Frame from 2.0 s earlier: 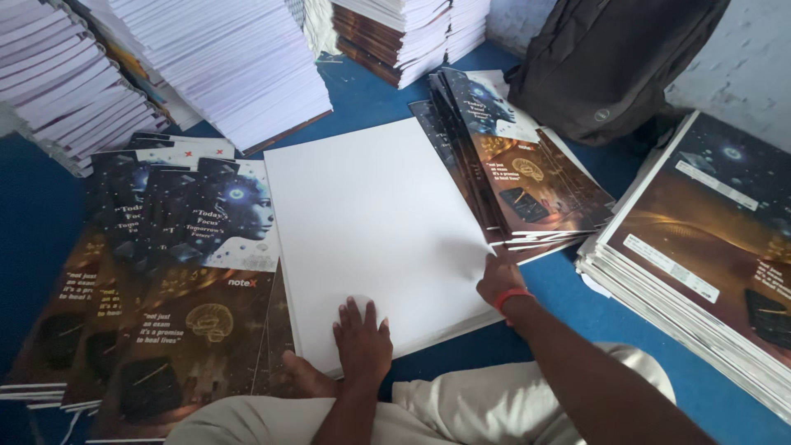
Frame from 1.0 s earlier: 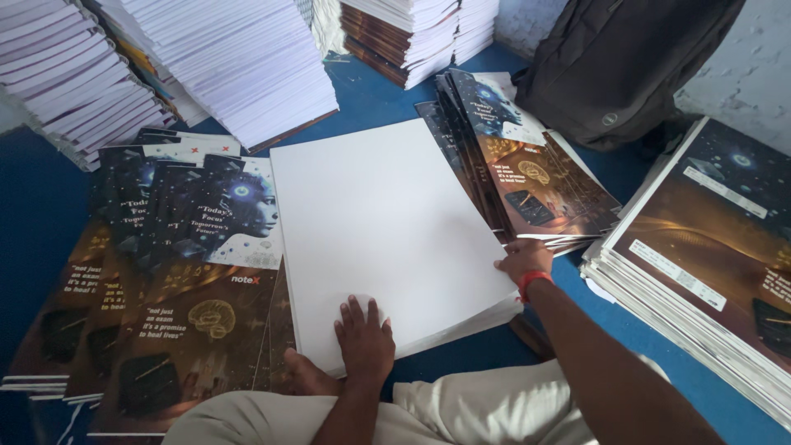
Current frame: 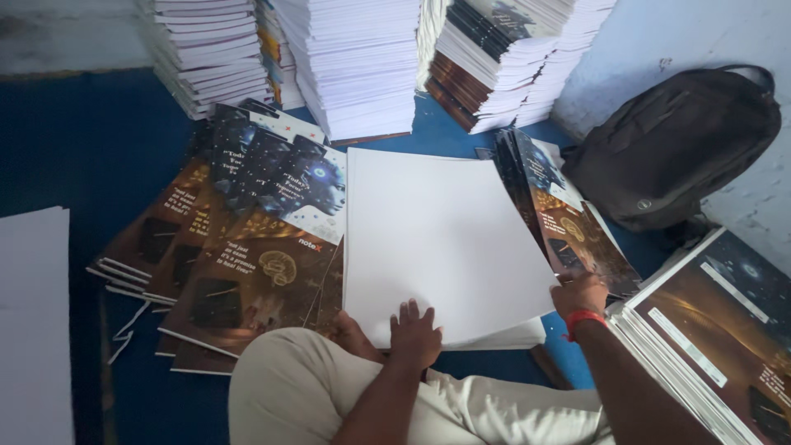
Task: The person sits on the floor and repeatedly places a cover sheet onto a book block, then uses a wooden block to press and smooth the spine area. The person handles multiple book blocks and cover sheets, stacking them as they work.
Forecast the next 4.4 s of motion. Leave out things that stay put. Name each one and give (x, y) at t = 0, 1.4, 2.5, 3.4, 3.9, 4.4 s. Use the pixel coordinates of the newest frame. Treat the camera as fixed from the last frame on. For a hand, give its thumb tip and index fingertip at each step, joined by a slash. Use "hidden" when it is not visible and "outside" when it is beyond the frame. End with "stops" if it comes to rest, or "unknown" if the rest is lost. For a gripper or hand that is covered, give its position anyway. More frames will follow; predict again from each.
left hand: (439, 330)/(429, 309) (432, 312)/(419, 301) (422, 278)/(415, 281) (411, 263)/(385, 250) (408, 250)/(383, 248) (407, 250)/(384, 248)
right hand: (552, 288)/(557, 278) (518, 289)/(511, 271) (445, 307)/(438, 297) (423, 243)/(432, 204) (417, 244)/(426, 210) (415, 245)/(425, 212)

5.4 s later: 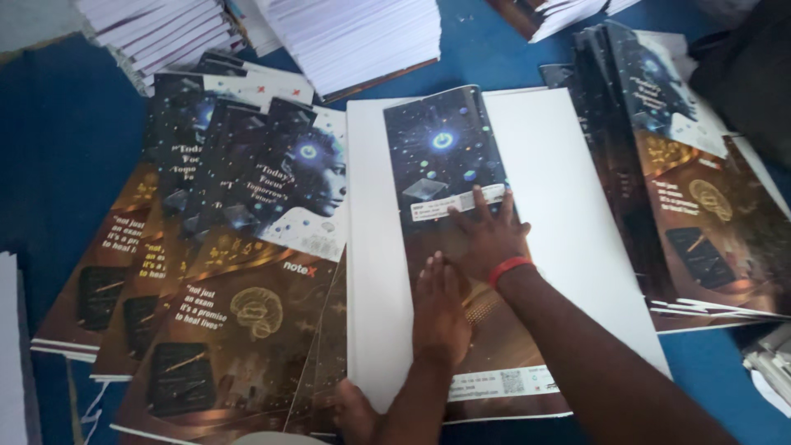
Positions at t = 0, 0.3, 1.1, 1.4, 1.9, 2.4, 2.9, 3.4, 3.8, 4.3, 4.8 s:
printed cover sheet with white inside: (467, 257) (466, 254) (466, 253) (466, 251) (466, 250) (465, 250) (464, 251) (460, 249) (454, 246) stops
flat brown wooden block: hidden hidden hidden hidden outside (594, 256) (553, 265) (524, 211) (508, 220) (520, 230) (535, 258)
left hand: (464, 314)/(447, 264) (461, 313)/(455, 267) (459, 311)/(448, 260) (459, 315)/(447, 263) (457, 311)/(448, 260) (455, 311)/(447, 261) (453, 302)/(447, 259) (455, 308)/(445, 261) (455, 311)/(455, 261) (449, 305)/(453, 261) (451, 305)/(455, 262)
right hand: (443, 257)/(450, 209) (469, 280)/(467, 232) (603, 419)/(613, 380) (618, 423)/(627, 403) (631, 415)/(641, 407) (644, 270)/(637, 265) (547, 297)/(535, 273) (486, 233)/(479, 214) (490, 233)/(481, 220) (507, 242)/(495, 228) (520, 270)/(508, 254)

